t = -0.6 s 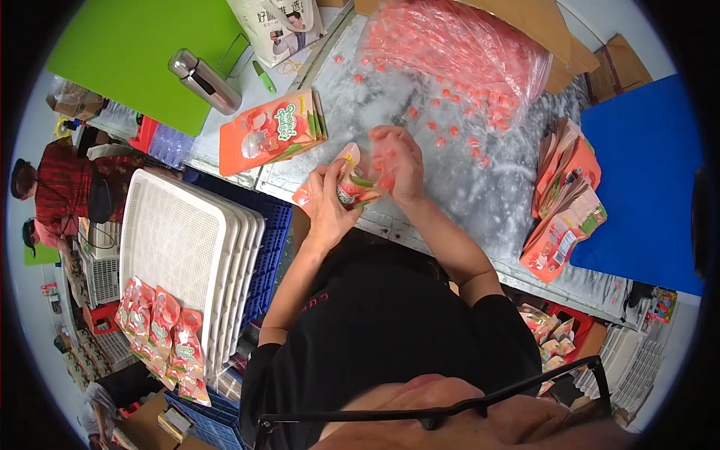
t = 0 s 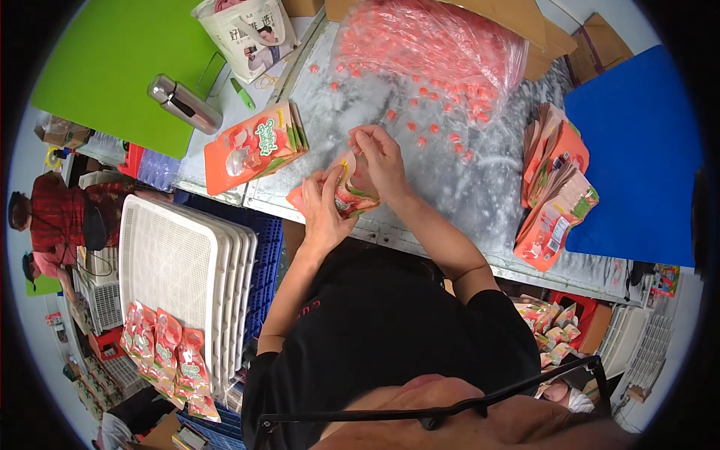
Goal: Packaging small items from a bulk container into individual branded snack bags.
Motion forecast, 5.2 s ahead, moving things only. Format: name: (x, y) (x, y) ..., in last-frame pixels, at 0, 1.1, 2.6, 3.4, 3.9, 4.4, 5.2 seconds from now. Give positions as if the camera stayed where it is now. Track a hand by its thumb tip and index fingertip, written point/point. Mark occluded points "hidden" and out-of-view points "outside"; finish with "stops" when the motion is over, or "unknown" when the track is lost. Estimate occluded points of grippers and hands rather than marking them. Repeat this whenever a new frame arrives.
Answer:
open orange snack pouch: (347, 189) (303, 193) (340, 185) (315, 191) (317, 191) (316, 190) (356, 170)
handful of red wrapped candies: (417, 124) (396, 156) (358, 161) (317, 182) (320, 176) (319, 177) hidden
handful of red wrapped candies: hidden hidden hidden (454, 113) (429, 151) (431, 152) hidden
left hand: (354, 212)/(339, 168) (322, 208)/(286, 184) (353, 206)/(324, 167) (331, 208)/(297, 177) (332, 209)/(301, 174) (331, 211)/(298, 177) (378, 190)/(339, 152)
right hand: (359, 134)/(352, 132) (417, 128)/(403, 120) (354, 153)/(352, 142) (426, 116)/(444, 98) (472, 135)/(462, 121) (416, 149)/(426, 122) (422, 119)/(423, 109)

